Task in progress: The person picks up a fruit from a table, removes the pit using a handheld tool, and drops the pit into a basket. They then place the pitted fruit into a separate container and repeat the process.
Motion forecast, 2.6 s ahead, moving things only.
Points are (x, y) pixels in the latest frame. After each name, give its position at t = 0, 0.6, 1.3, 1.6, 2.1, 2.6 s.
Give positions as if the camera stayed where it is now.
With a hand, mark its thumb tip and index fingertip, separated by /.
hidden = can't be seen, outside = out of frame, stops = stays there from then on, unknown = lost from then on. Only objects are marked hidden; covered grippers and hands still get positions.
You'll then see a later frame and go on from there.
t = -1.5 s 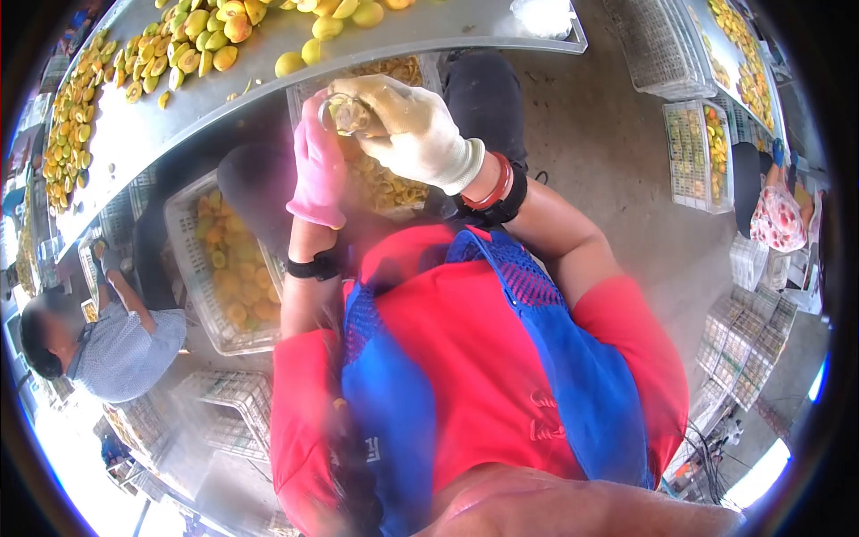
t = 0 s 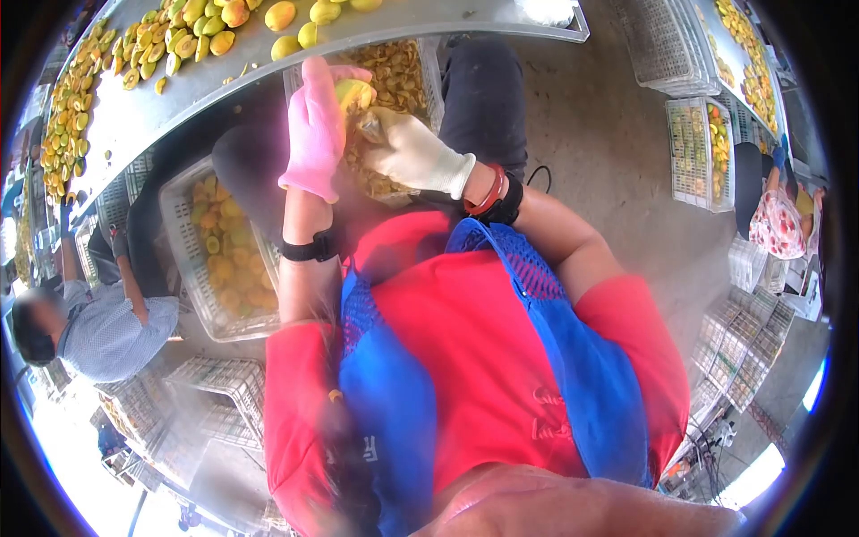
metal pitting tool: (369, 126) (363, 131) (356, 157) (349, 157) (374, 132) (382, 123)
yellow-green fruit half: (352, 97) (340, 104) (344, 119) (307, 112) hidden hidden
left hand: (309, 57)/(363, 77) (271, 84)/(344, 69) (289, 101)/(358, 89) (223, 106)/(319, 71) (171, 239)/(165, 253) (300, 49)/(289, 35)
right hand: (362, 150)/(359, 129) (353, 155)/(344, 146) (350, 189)/(362, 185) (348, 191)/(357, 184) (368, 156)/(377, 154) (377, 145)/(384, 143)

